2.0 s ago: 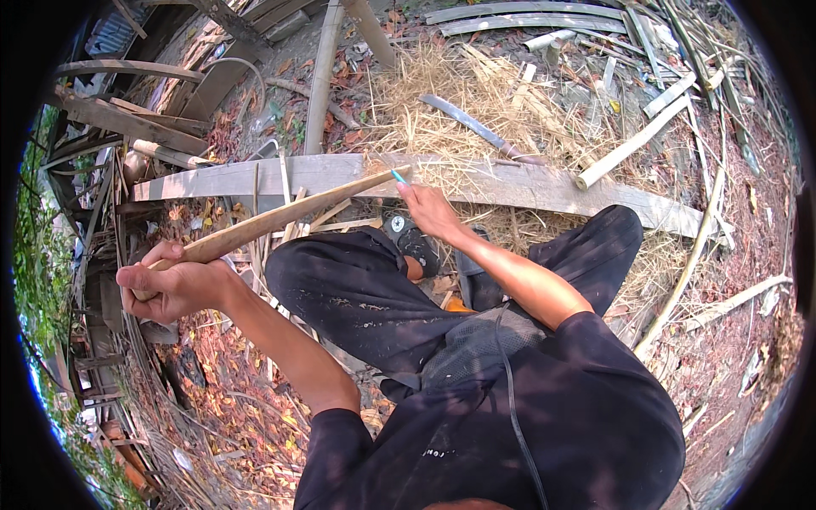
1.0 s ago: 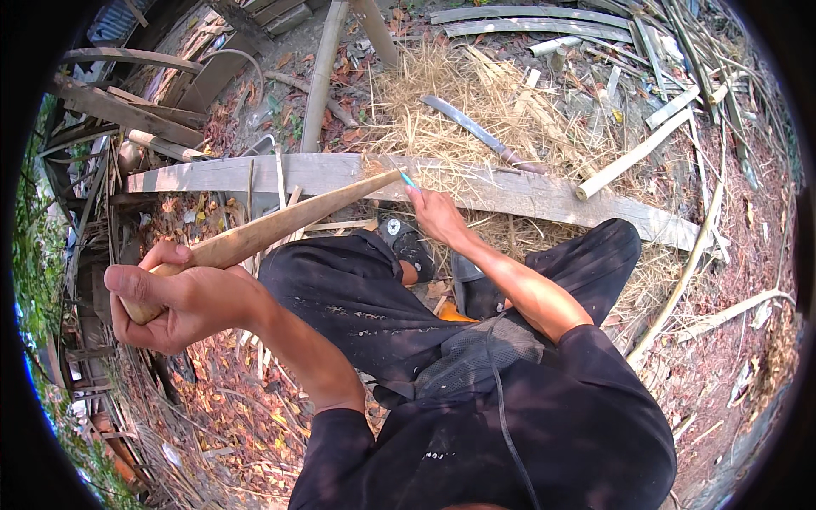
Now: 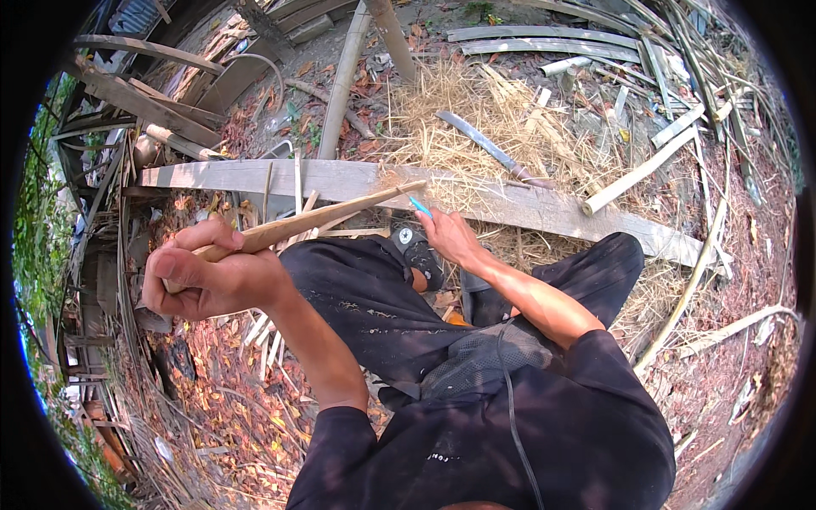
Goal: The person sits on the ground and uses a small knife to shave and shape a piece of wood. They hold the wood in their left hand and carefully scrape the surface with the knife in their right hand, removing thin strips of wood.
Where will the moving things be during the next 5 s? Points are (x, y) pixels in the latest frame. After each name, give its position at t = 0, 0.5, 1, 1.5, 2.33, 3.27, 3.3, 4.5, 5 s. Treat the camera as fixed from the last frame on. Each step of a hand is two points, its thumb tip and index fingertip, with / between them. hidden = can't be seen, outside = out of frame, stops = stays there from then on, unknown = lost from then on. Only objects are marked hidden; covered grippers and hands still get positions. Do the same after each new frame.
long flat bamboo strip: (306, 221) (309, 222) (319, 216) (314, 223) (335, 223) (322, 223) (327, 220) (321, 223) (333, 227)
small blue-handled knife: (412, 200) (417, 193) (407, 195) (400, 193) (413, 198) (397, 194) (405, 193) (440, 206) (419, 207)
left hand: (147, 256)/(163, 257) (151, 250)/(164, 255) (149, 236)/(164, 244) (147, 243)/(161, 249) (165, 333)/(172, 265) (155, 280)/(169, 244) (155, 278)/(170, 241) (154, 323)/(164, 264) (176, 358)/(182, 285)
right hand: (423, 212)/(435, 228) (427, 209)/(432, 227) (417, 209)/(431, 229) (413, 207)/(429, 231) (424, 211)/(435, 230) (419, 206)/(431, 227) (421, 206)/(432, 226) (448, 217)/(457, 237) (427, 220)/(439, 238)

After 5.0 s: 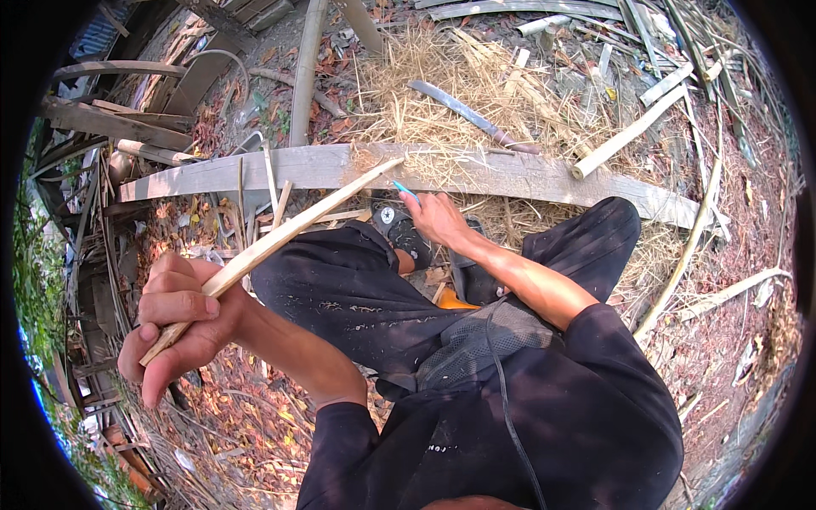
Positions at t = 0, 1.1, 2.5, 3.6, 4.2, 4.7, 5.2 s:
long flat bamboo strip: (286, 232) (281, 246) (308, 264) (283, 247) (260, 261) (277, 253) (274, 239)
small blue-handled knife: (395, 184) (414, 178) (368, 212) (397, 196) (361, 201) (340, 215) (451, 189)
left hand: (153, 403)/(140, 329) (155, 401)/(151, 340) (233, 455)/(183, 358) (206, 444)/(173, 341) (147, 376)/(139, 289) (148, 379)/(139, 297) (119, 332)/(137, 283)
right hand: (404, 197)/(420, 215) (420, 191)/(438, 197) (388, 237)/(406, 231) (419, 224)/(430, 234) (376, 226)/(392, 221) (372, 254)/(394, 262) (462, 207)/(471, 220)

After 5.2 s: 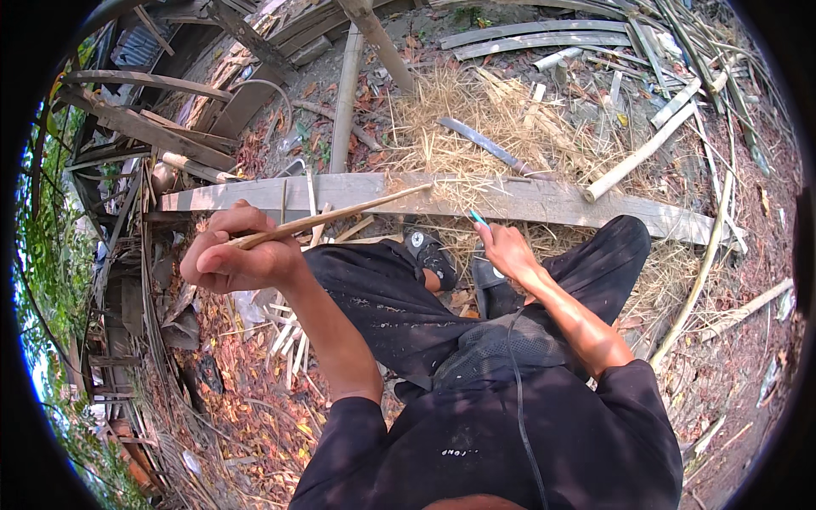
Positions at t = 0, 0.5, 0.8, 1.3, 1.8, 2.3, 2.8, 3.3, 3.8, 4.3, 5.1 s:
long flat bamboo strip: (325, 217) (319, 211) (317, 197) (315, 177) (305, 181) (310, 183) (323, 166) (316, 177) (310, 195) (314, 203) (320, 195)
small blue-handled knife: (471, 212) (403, 208) (459, 209) (406, 190) (411, 167) (408, 181) (433, 192) (437, 203) (450, 202) (420, 197) (440, 197)
left hand: (194, 259)/(211, 238) (194, 236)/(209, 228) (169, 220)/(188, 225) (170, 170)/(185, 194) (181, 160)/(190, 177) (170, 166)/(185, 189) (180, 132)/(185, 160) (159, 158)/(177, 176) (150, 204)/(166, 213) (151, 241)/(176, 235) (155, 229)/(179, 220)
right hand: (480, 227)/(489, 240) (416, 225)/(428, 232) (467, 223)/(475, 236) (416, 206)/(427, 216) (420, 184)/(431, 208) (421, 199)/(430, 216) (437, 199)/(447, 216) (437, 209)/(446, 223) (450, 210)/(460, 217) (430, 211)/(441, 214) (443, 207)/(454, 216)

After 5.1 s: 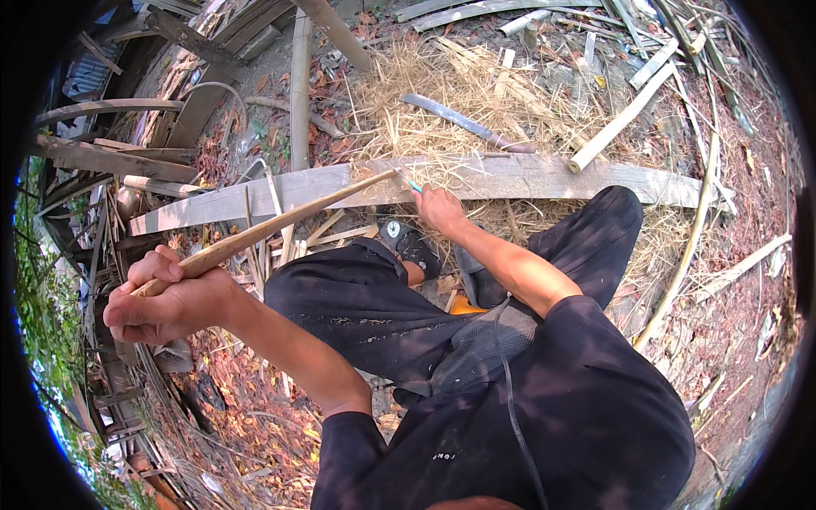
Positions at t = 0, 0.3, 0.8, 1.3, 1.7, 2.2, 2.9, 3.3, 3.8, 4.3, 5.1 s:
long flat bamboo strip: (270, 226) (261, 253) (271, 259) (277, 262) (265, 253) (270, 259) (265, 241) (289, 233) (280, 229) (267, 243) (246, 250)
small blue-handled knife: (411, 184) (424, 210) (491, 240) (333, 237) (359, 196) (364, 202) (399, 187) (418, 190) (398, 180) (407, 178) (368, 192)
left hand: (100, 319)/(124, 293) (126, 365)/(145, 328) (137, 374)/(154, 338) (156, 400)/(167, 355) (118, 348)/(148, 322) (120, 350)/(149, 322) (106, 339)/(140, 313) (113, 342)/(149, 311) (102, 331)/(137, 310) (107, 324)/(135, 317) (113, 309)/(131, 309)
right hand: (415, 194)/(428, 202) (429, 220)/(455, 230) (507, 259)/(512, 255) (373, 266)/(379, 255) (382, 221)/(393, 216) (393, 227)/(400, 218) (420, 217)/(424, 209) (427, 204)/(436, 198) (410, 198)/(420, 197) (417, 192)/(427, 190) (388, 214)/(403, 219)

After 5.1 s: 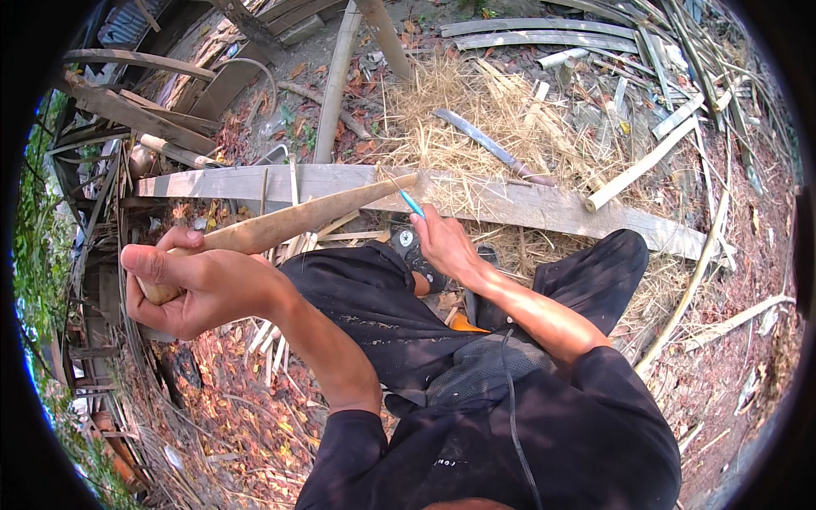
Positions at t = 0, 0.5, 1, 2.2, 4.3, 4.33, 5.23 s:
long flat bamboo strip: (291, 221) (303, 205) (300, 212) (307, 213) (309, 224) (310, 223) (335, 201)
small blue-handled knife: (402, 193) (408, 186) (393, 182) (439, 185) (311, 217) (312, 216) (415, 169)
left hand: (128, 249)/(147, 255) (124, 223)/(148, 234) (119, 235)/(144, 247) (127, 255)/(146, 261) (148, 264)/(185, 236) (148, 266)/(184, 238) (145, 227)/(188, 202)
right hand: (418, 218)/(430, 226) (419, 208)/(426, 211) (408, 203)/(419, 210) (446, 198)/(456, 201) (359, 280)/(384, 266) (360, 277)/(384, 263) (423, 194)/(438, 205)

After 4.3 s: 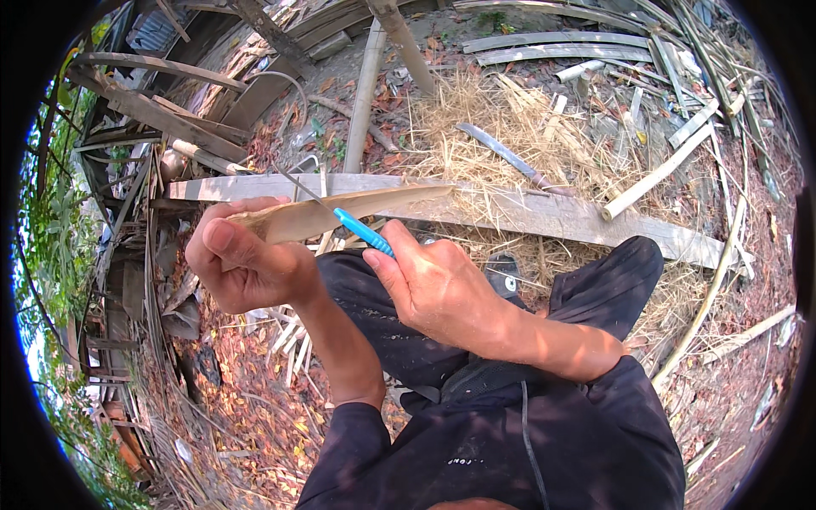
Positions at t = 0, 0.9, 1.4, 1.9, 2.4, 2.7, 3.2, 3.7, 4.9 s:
long flat bamboo strip: (334, 210) (354, 193) (333, 167) (328, 176) (325, 176) (342, 182) (354, 188) (365, 184) (350, 186)
small blue-handled knife: (337, 212) (430, 179) (399, 179) (416, 182) (434, 206) (397, 182) (413, 191) (460, 194) (446, 188)
left hand: (204, 231)/(231, 219) (210, 198)/(238, 189) (168, 162)/(215, 158) (165, 173)/(194, 171) (170, 191)/(210, 174) (192, 198)/(233, 179) (183, 206)/(229, 181) (179, 218)/(242, 183) (183, 204)/(226, 182)
right hand: (375, 264)/(396, 254) (437, 201)/(452, 212) (423, 203)/(434, 215) (443, 205)/(455, 215) (461, 227)/(470, 234) (443, 248)/(454, 235) (429, 221)/(444, 219) (467, 211)/(475, 213) (465, 222)/(470, 228)

